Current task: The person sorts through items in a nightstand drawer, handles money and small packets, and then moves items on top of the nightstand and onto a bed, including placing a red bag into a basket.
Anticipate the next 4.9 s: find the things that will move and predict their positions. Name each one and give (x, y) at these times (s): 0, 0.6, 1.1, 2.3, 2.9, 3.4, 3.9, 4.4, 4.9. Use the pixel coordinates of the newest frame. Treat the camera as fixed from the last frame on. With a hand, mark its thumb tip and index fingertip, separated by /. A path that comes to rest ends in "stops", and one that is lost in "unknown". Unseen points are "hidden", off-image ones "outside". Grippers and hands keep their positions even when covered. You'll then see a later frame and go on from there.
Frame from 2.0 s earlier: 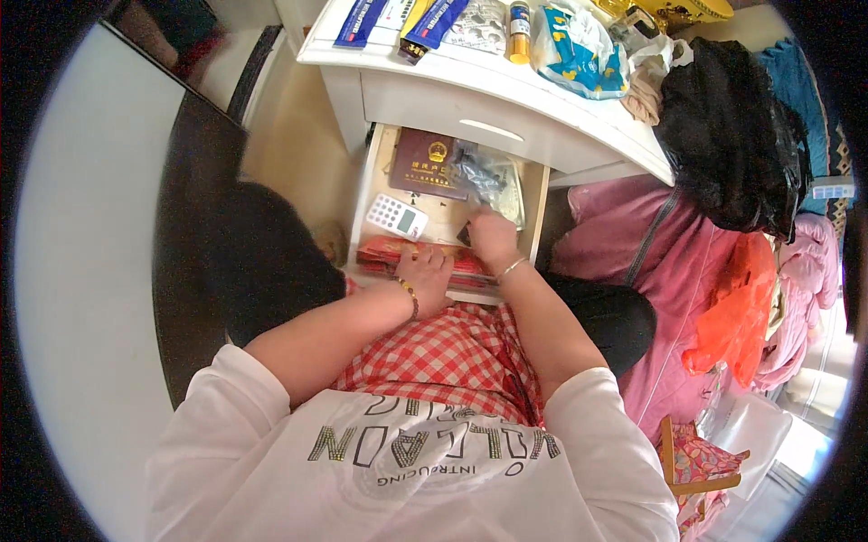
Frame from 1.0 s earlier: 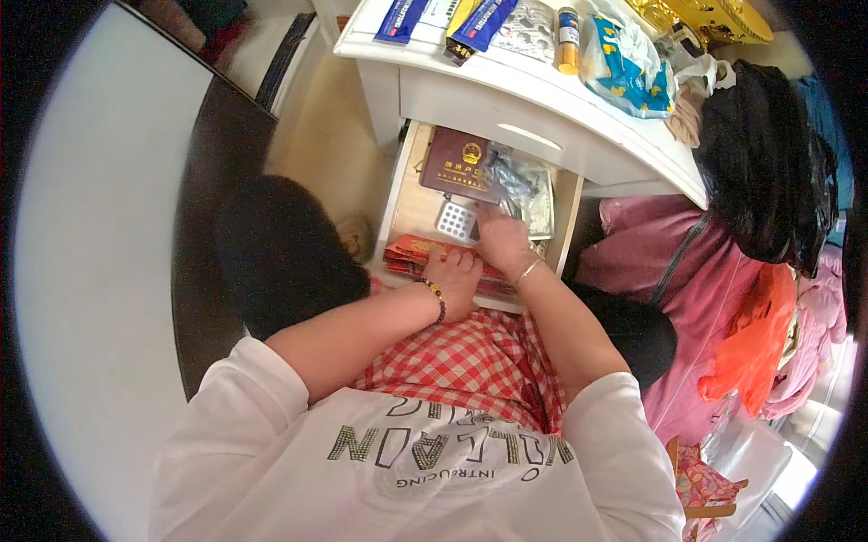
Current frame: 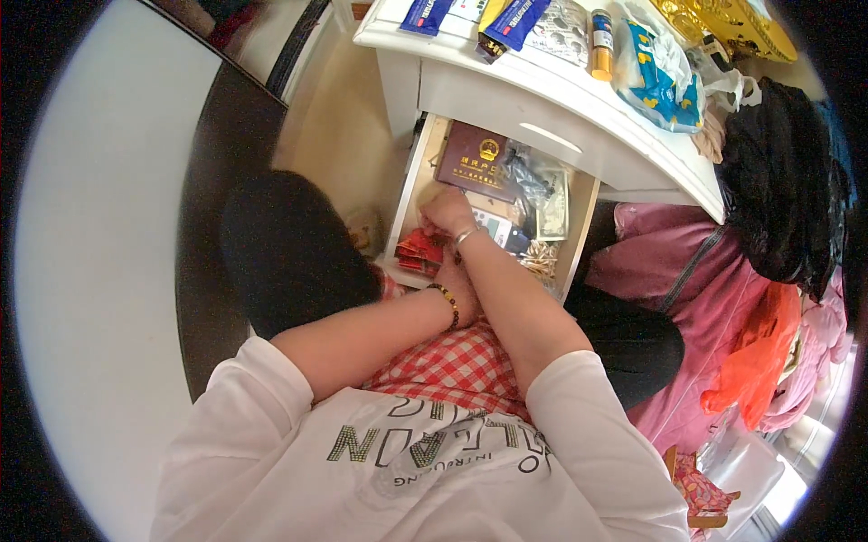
maroon booklet: (476, 160) (476, 160) (476, 160) (476, 160) (476, 160) (476, 160) (477, 169) (483, 202) (481, 159)
stack of red envelopes: (426, 253) (426, 258) (445, 250) (464, 256) (458, 256) stops
left hand: (496, 288)/(500, 263) (500, 291)/(507, 267) (475, 297)/(484, 271) (474, 287)/(491, 256) (471, 283)/(489, 254) (479, 283)/(493, 255) (481, 291)/(493, 261) stops
right hand: (424, 204)/(431, 211) (421, 219)/(428, 215) (445, 213)/(449, 209) (588, 195)/(585, 199) unknown

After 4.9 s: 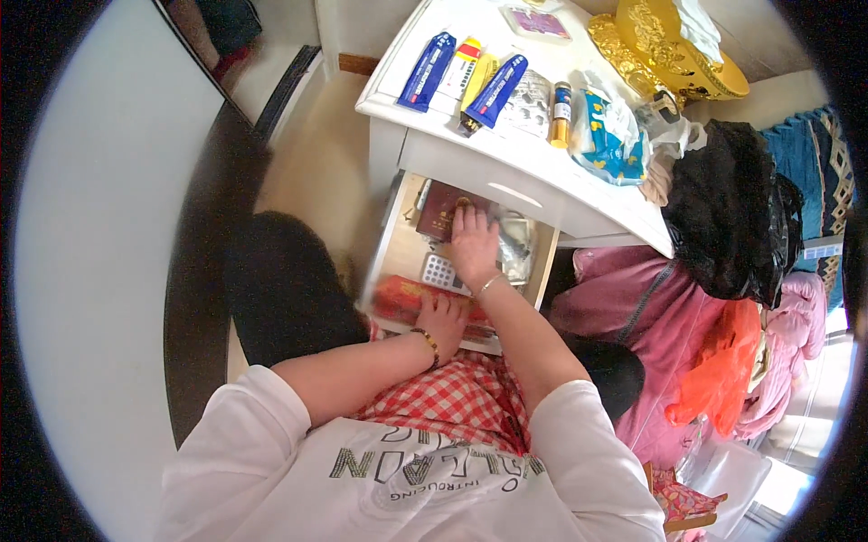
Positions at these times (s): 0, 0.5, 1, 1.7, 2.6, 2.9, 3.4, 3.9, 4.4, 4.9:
maroon booklet: (453, 214) (452, 212) (471, 240) (444, 252) (454, 245) (444, 232) (451, 227) (472, 220) stops
white smartphone: (422, 199) (422, 199) (422, 199) (435, 207) (442, 249) stops
left hand: (452, 335)/(461, 309) (456, 332)/(465, 308) (455, 335)/(466, 309) (454, 336)/(464, 307) (454, 338)/(465, 309) (454, 336)/(464, 309) (451, 335)/(458, 312) (445, 333)/(462, 302) (442, 326)/(454, 303) (442, 328)/(460, 286)
right hand: (458, 238)/(463, 209) (450, 222)/(452, 196) (467, 251)/(469, 232) (438, 254)/(460, 196) (451, 238)/(453, 216) (450, 233)/(450, 206) (428, 264)/(438, 232) (476, 249)/(486, 240) (465, 283)/(471, 268) (470, 326)/(477, 311)

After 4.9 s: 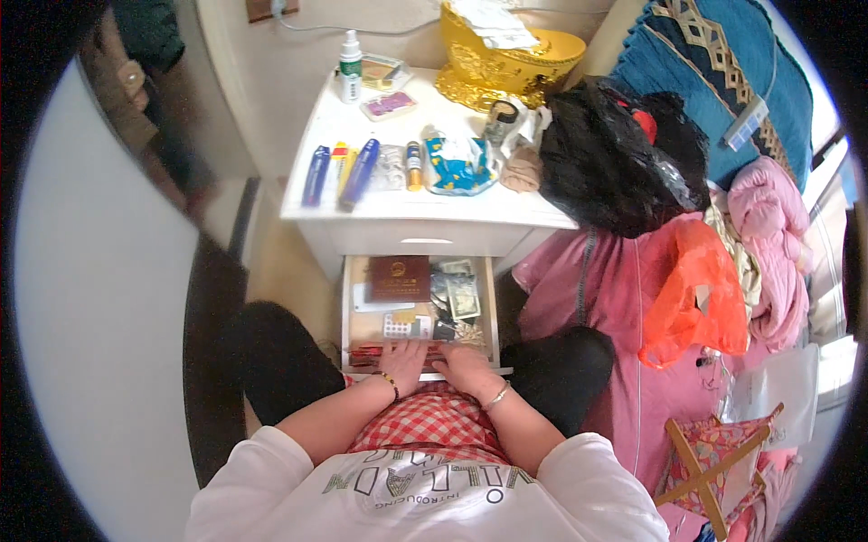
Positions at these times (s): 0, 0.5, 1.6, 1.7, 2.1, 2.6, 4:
white drawer with documents and red envelopes: (420, 317) (417, 314) (420, 306) (421, 300) (419, 277) stops
stack of red envelopes: (406, 358) (405, 352) (406, 328) (408, 320) (403, 272) hidden hidden
left hand: (420, 378)/(422, 337) (412, 374)/(418, 339) (403, 357)/(407, 309) (396, 351)/(396, 304) (394, 323)/(395, 299) (396, 326)/(392, 297) (369, 309)/(366, 283)
right hand: (438, 366)/(441, 351) (435, 375)/(433, 358) (419, 361)/(426, 352) (422, 355)/(428, 345) (423, 318)/(426, 299) (436, 304)/(442, 275) (427, 242)/(422, 241)

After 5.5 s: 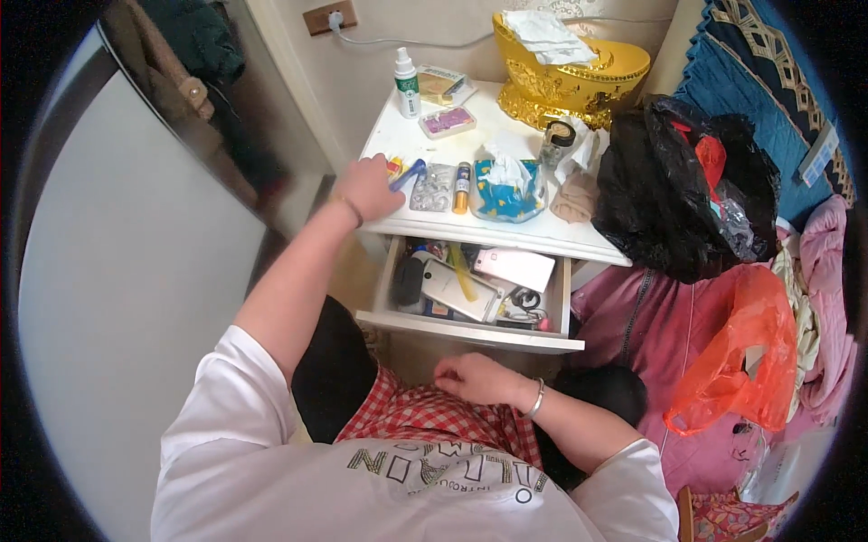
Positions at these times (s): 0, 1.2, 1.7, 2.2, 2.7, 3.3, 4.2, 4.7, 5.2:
bunch of blue and yellow ointment tubes: (399, 173) (426, 232) (520, 305) (508, 312) stops
silver pill blister packs: (433, 188) (433, 188) (433, 188) (433, 188) (435, 181) (415, 225) (457, 299) (446, 289) (691, 210)
left hand: (396, 192)/(380, 172) (417, 251)/(424, 209) (498, 306)/(515, 288) (480, 281)/(487, 262) (432, 207)/(432, 173) (398, 236)/(417, 225) (456, 294)/(462, 293) (435, 277)/(446, 278) (425, 301)/(433, 300)
right hand: (440, 379)/(439, 372) (445, 390)/(447, 384) (439, 385)/(443, 380) (445, 387)/(447, 379) (449, 390)/(450, 378) (447, 352)/(445, 346) (486, 294)/(477, 302) (489, 301)/(487, 277) (700, 259)/(708, 249)

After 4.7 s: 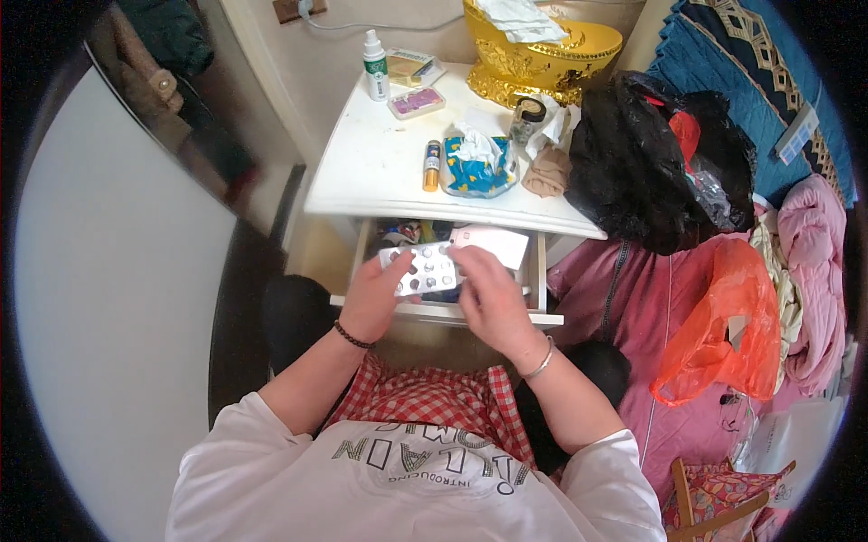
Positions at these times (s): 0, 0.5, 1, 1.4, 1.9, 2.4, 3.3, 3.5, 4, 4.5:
silver pill blister packs: (419, 268) (669, 175) hidden hidden hidden hidden hidden hidden hidden hidden
small bottle with gold cap: (431, 165) (431, 165) (431, 165) (431, 165) (428, 160) (424, 183) (539, 205) (528, 208) (537, 206) (546, 201)
blue and yellow tissue pack: (479, 161) (479, 161) (479, 161) (479, 161) (479, 161) (479, 161) (492, 170) (487, 167) (434, 158) (436, 158)
left hand: (407, 257)/(419, 258) (399, 283)/(407, 282) (405, 282)/(409, 275) (419, 199)/(422, 187) (426, 174)/(417, 146) (403, 180)/(415, 180) (481, 203)/(480, 161) (479, 205)/(482, 179) (424, 188)/(421, 175) (456, 126)/(456, 121)
right hand: (464, 278)/(461, 254) (679, 224)/(686, 213) (596, 183)/(596, 177) (513, 228)/(515, 226) (510, 234)/(513, 231) (489, 242)/(492, 226) (513, 219)/(519, 216) (508, 225)/(516, 223) (521, 217)/(531, 214) (528, 209)/(533, 202)

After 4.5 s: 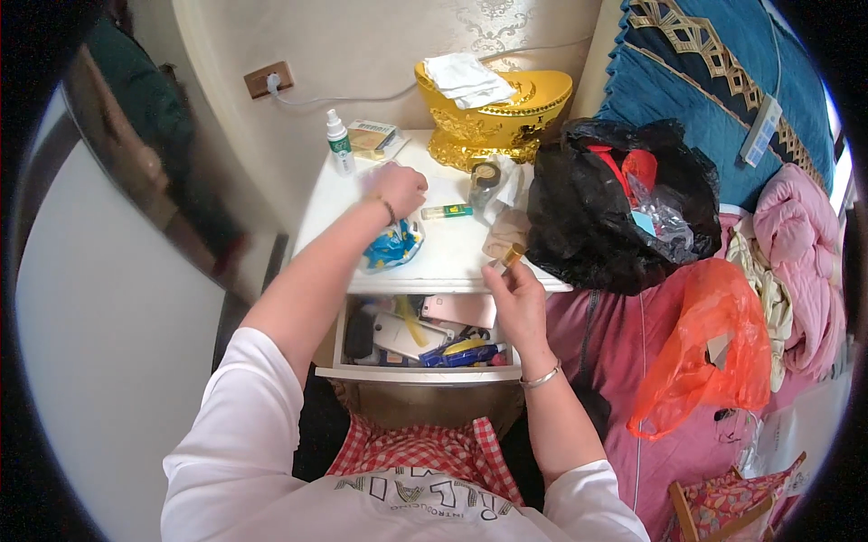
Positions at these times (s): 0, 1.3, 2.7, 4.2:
small bottle with gold cap: (507, 260) (543, 248) (468, 289) (408, 168)
left hand: (418, 195)/(419, 189) (442, 332)/(445, 326) (458, 325)/(461, 280) (414, 188)/(401, 174)
right hand: (489, 272)/(495, 264) (521, 256)/(530, 266) (451, 307)/(467, 307) (459, 310)/(459, 306)

